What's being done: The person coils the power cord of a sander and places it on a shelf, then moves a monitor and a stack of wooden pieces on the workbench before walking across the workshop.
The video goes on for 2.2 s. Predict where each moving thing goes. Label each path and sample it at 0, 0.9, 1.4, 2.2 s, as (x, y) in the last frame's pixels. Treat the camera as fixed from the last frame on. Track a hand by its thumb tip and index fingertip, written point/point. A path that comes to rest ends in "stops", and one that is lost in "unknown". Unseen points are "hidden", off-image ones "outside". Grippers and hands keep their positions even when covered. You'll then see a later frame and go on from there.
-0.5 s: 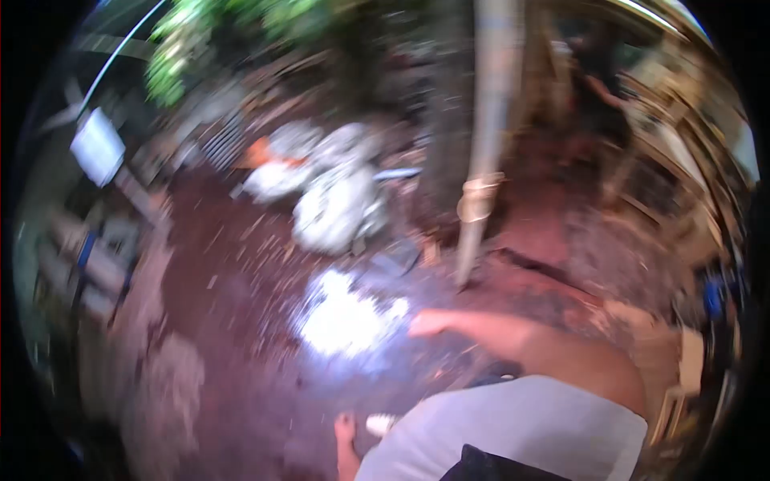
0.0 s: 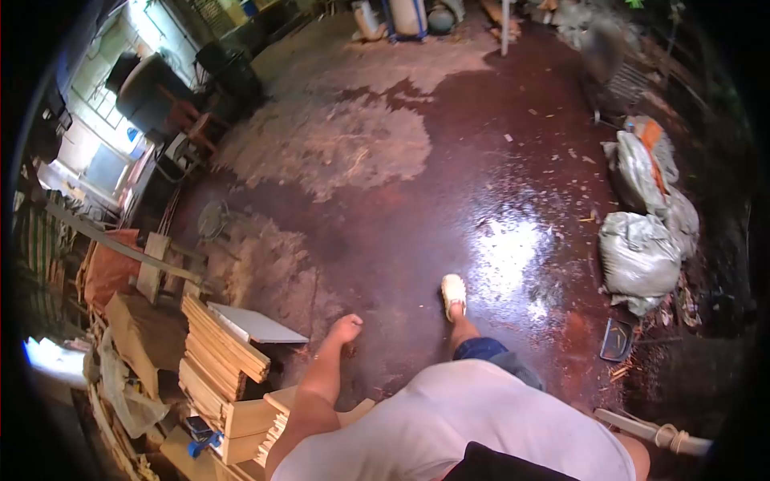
left hand: (359, 323)/(360, 319) (266, 126)/(267, 129) (282, 106)/(284, 111) (263, 59)/(263, 61)
right hand: (562, 398)/(564, 402) (414, 112)/(422, 115) (326, 35)/(328, 36) (315, 32)/(317, 33)

